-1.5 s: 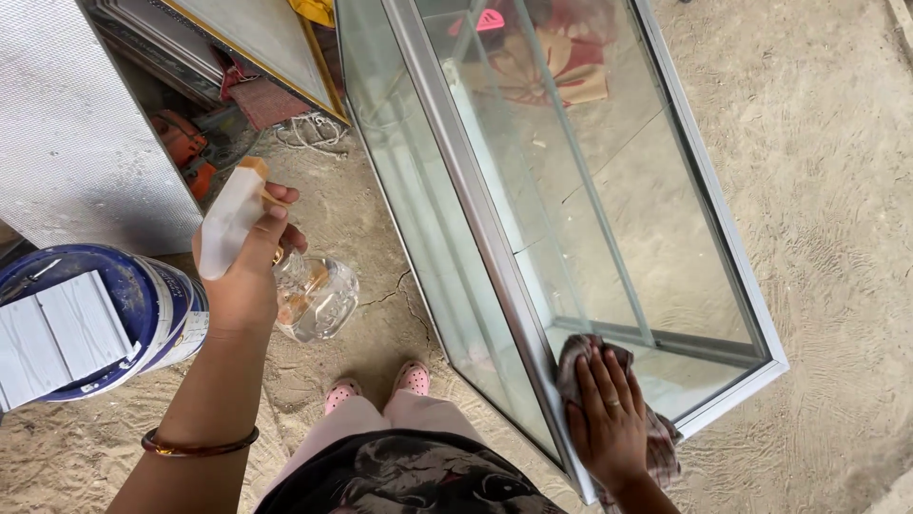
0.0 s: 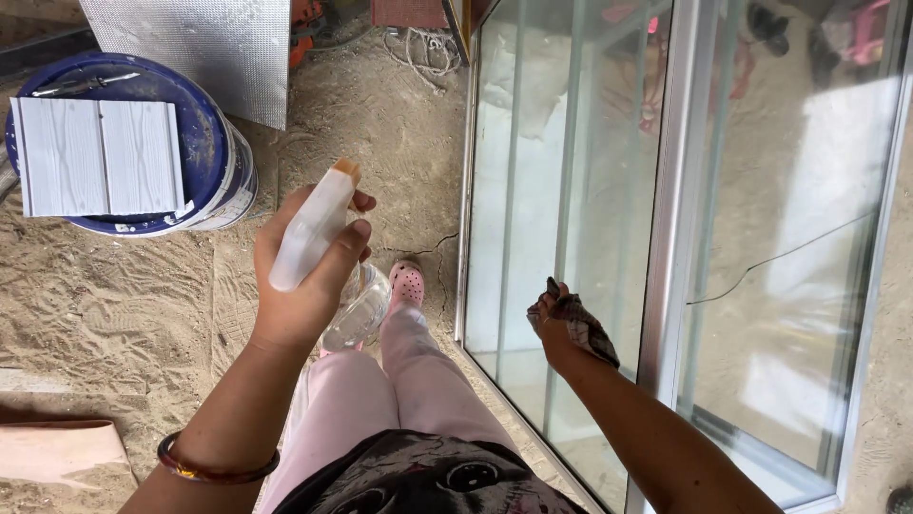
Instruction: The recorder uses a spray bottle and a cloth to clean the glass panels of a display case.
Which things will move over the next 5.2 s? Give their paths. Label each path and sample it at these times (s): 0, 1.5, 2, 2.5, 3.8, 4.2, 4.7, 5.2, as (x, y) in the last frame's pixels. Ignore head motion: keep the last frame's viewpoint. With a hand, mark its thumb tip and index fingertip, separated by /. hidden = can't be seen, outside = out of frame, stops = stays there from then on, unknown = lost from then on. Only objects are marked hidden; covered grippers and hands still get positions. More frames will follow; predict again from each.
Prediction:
clear spray bottle with white nozzle: (331, 260) (396, 237) (429, 213) (422, 226) (409, 148) (397, 196) (479, 302) (610, 476)
brown checked cloth: (575, 326) (523, 352) (546, 169) (543, 126) (585, 46) (577, 264) (623, 413) (693, 488)
left hand: (364, 227)/(360, 188) (422, 232)/(420, 212) (451, 207)/(449, 192) (444, 218)/(443, 204) (433, 128)/(432, 116) (428, 160)/(432, 144) (526, 280)/(531, 245) (668, 451)/(680, 400)
right hand: (573, 293)/(563, 284) (522, 317)/(516, 298) (515, 186)/(511, 163) (524, 139)/(519, 118) (560, 72)/(551, 45) (562, 221)/(560, 196) (585, 392)/(593, 370) (672, 466)/(718, 444)

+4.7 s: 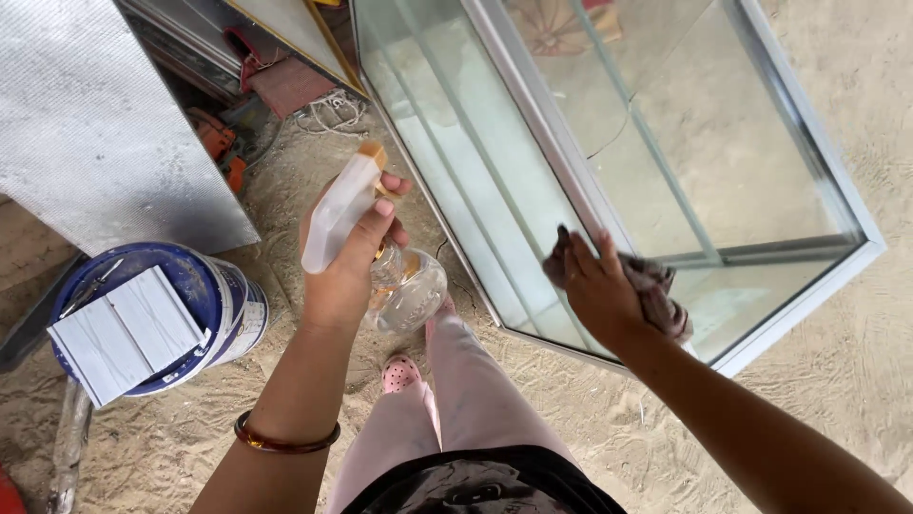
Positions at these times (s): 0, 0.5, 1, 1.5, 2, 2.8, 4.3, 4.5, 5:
clear spray bottle with white nozzle: (374, 243) (556, 314) (750, 408) (707, 377) (705, 377) outside outside outside outside
brown checked cloth: (623, 286) (706, 308) (743, 326) (844, 297) (750, 330) outside (713, 12) (716, 31) (807, 164)
left hand: (390, 206)/(390, 184) (584, 268)/(579, 228) (777, 360)/(755, 321) (724, 369)/(715, 332) (725, 354)/(723, 328) outside (911, 132)/(885, 148) outside outside
right hand: (582, 288)/(579, 267) (675, 299)/(704, 259) (729, 330)/(737, 286) (840, 288)/(851, 285) (778, 310)/(758, 298) outside (704, 27)/outside (708, 59)/(684, 2) (801, 192)/(773, 178)

